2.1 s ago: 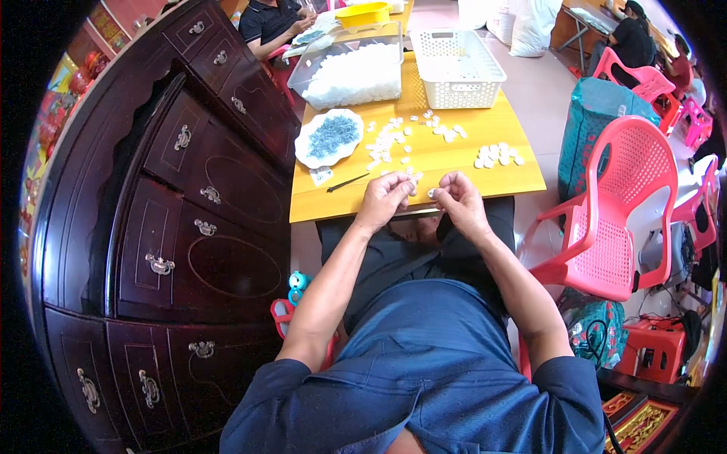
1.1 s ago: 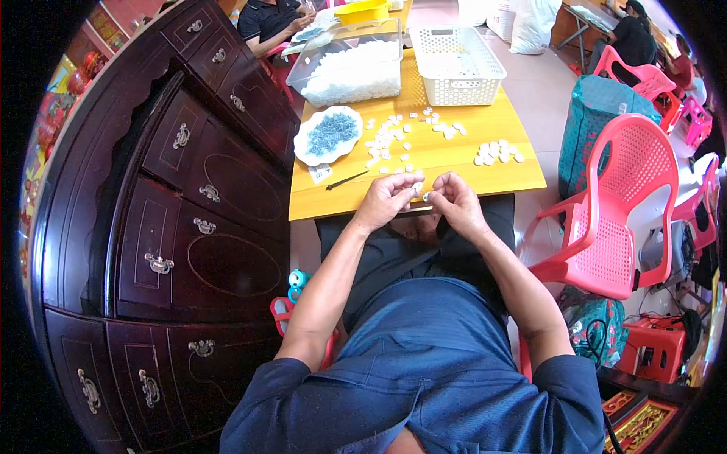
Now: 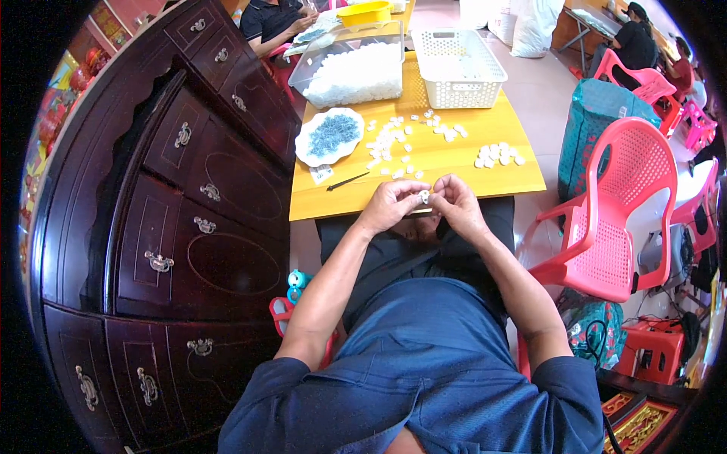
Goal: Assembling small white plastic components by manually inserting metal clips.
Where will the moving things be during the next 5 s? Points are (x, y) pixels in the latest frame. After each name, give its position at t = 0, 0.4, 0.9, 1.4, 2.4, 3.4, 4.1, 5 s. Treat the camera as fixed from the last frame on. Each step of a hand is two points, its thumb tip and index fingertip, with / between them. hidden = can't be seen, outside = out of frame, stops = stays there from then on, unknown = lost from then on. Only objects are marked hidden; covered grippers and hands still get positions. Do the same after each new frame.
white oval plastic shell: (424, 195) (425, 196) (424, 194) (427, 190) (427, 193) (427, 197) (449, 190) (488, 174)
left hand: (425, 197)/(430, 188) (426, 198)/(432, 190) (429, 203)/(431, 188) (431, 201)/(431, 181) (432, 201)/(430, 184) (431, 201)/(429, 192) (455, 193)/(452, 180) (408, 155)/(407, 153)
right hand: (431, 197)/(434, 193) (431, 197)/(434, 193) (432, 193)/(437, 190) (434, 192)/(439, 188) (434, 190)/(438, 186) (436, 193)/(438, 192) (458, 186)/(462, 185) (497, 175)/(499, 172)

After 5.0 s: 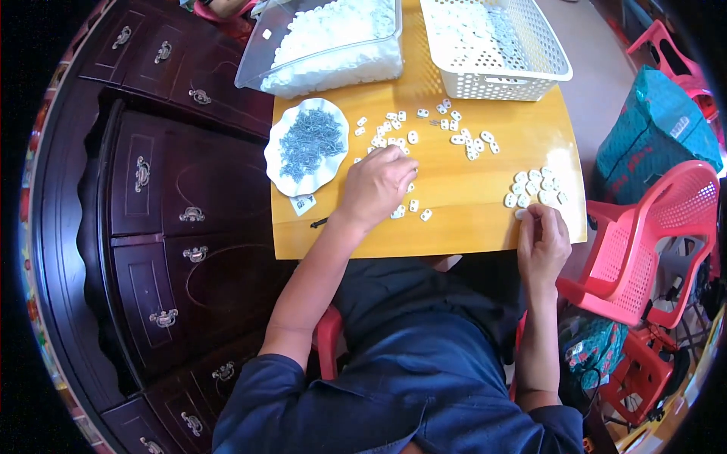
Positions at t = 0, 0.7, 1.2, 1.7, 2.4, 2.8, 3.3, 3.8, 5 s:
small metal clip: hidden hidden (434, 124) (434, 124) (434, 124) hidden hidden hidden (454, 236)
left hand: (413, 174)/(412, 170) (475, 243)/(475, 236) (432, 160)/(431, 155) (418, 122)/(417, 120) (416, 117)/(414, 117) (419, 128)/(415, 128) (443, 246)/(443, 242) (446, 247)/(451, 231) (448, 235)/(444, 232)
right hand: (532, 213)/(536, 211) (493, 234)/(478, 234) (473, 235)/(472, 227) (469, 239)/(465, 233) (466, 239)/(462, 235) (468, 238)/(464, 234) (457, 246)/(451, 244) (451, 253)/(450, 247) (472, 243)/(468, 236)

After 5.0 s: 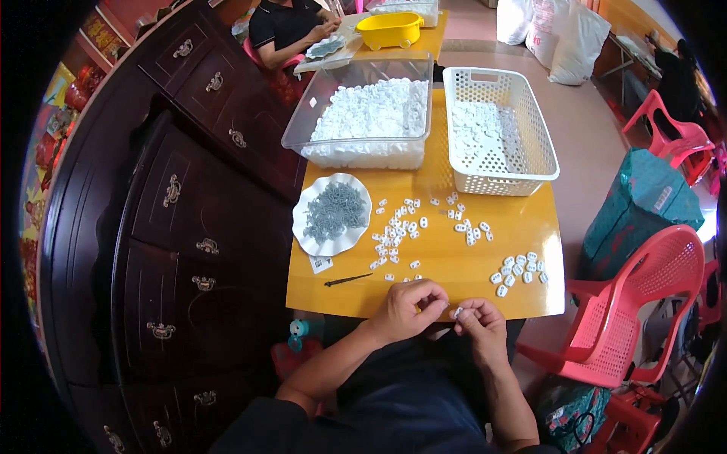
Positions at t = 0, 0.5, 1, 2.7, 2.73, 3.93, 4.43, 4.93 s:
white oval plastic shell: (424, 222) (424, 222) (424, 222) (424, 222) (424, 222) hidden (431, 272) (433, 284)
left hand: (444, 303)/(442, 300) (448, 301)/(446, 298) (449, 304)/(447, 301) (453, 303)/(455, 300) (453, 303)/(455, 299) (428, 227)/(426, 223) (429, 276)/(431, 267) (434, 287)/(435, 279)

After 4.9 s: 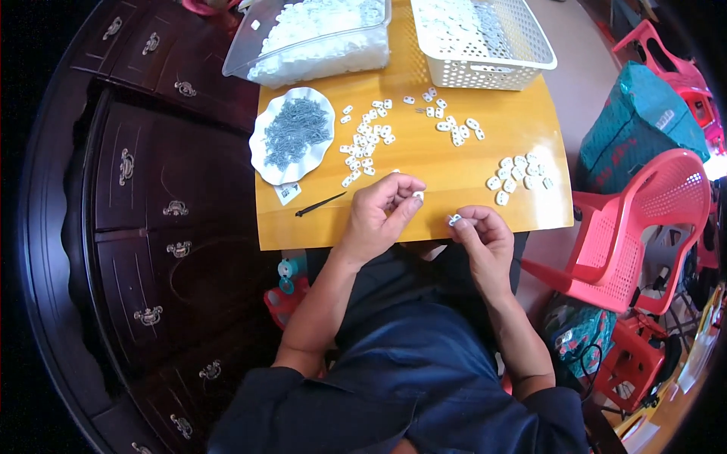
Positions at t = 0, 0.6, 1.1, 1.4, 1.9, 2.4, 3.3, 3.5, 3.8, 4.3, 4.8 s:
white oval plastic shell: (418, 196) (436, 215) (435, 215) (441, 220) (442, 221) (450, 224) (449, 225) (449, 225) (450, 228) (448, 230) (455, 221)
left hand: (419, 201)/(420, 191) (431, 224)/(438, 205) (429, 224)/(440, 206) (432, 226)/(444, 210) (440, 231)/(450, 214) (452, 237)/(460, 205) (449, 233)/(454, 213) (450, 235)/(454, 214) (450, 235)/(455, 215) (448, 236)/(454, 218) (453, 229)/(457, 213)
right hand: (461, 221)/(460, 212) (454, 223)/(451, 216) (453, 223)/(450, 217) (454, 223)/(451, 217) (453, 222)/(447, 219) (460, 220)/(449, 220) (459, 221)/(450, 225) (460, 222)/(452, 226) (460, 224)/(453, 227) (459, 225)/(452, 229) (465, 219)/(456, 223)

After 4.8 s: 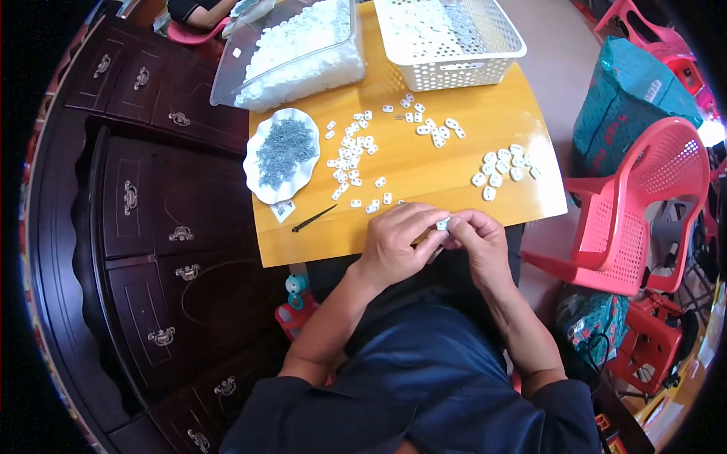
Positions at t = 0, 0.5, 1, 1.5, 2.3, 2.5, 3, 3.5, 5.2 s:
white oval plastic shell: (442, 224) (442, 191) (464, 183) stops
white oval plastic shell: (438, 142) (438, 142) (438, 142) (438, 142) (438, 142) (438, 142) (437, 148) (438, 158) (438, 158)
left hand: (442, 231)/(444, 215) (441, 197)/(441, 185) (396, 131)/(396, 125) (400, 123)/(398, 123) (389, 135)/(391, 127) (408, 137)/(412, 129) (429, 150)/(433, 147) (427, 153)/(430, 149) (441, 222)/(440, 218)
right hand: (453, 220)/(446, 225) (477, 214)/(474, 204) (456, 224)/(451, 216) (455, 222)/(450, 216) (446, 222)/(441, 217) (448, 223)/(443, 218) (448, 224)/(443, 219) (449, 222)/(444, 217) (454, 221)/(446, 224)

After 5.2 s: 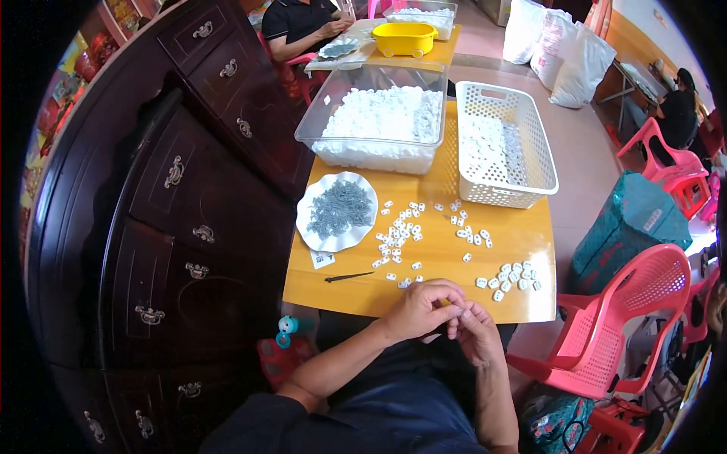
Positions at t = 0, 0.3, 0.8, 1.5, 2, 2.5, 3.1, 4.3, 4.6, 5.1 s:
left hand: (458, 308)/(458, 304) (461, 314)/(461, 311) (457, 310)/(456, 307) (461, 309)/(457, 307) (452, 301)/(453, 301) (452, 304)/(453, 301) (454, 304)/(453, 301) (457, 302)/(455, 302) (454, 281)/(457, 271) (454, 234)/(457, 224)
right hand: (465, 309)/(458, 310) (465, 313)/(459, 316) (464, 312)/(460, 313) (467, 311)/(463, 309) (467, 308)/(462, 305) (463, 310)/(462, 306) (462, 310)/(463, 307) (465, 309)/(466, 306) (471, 306)/(473, 302) (475, 305)/(477, 302)

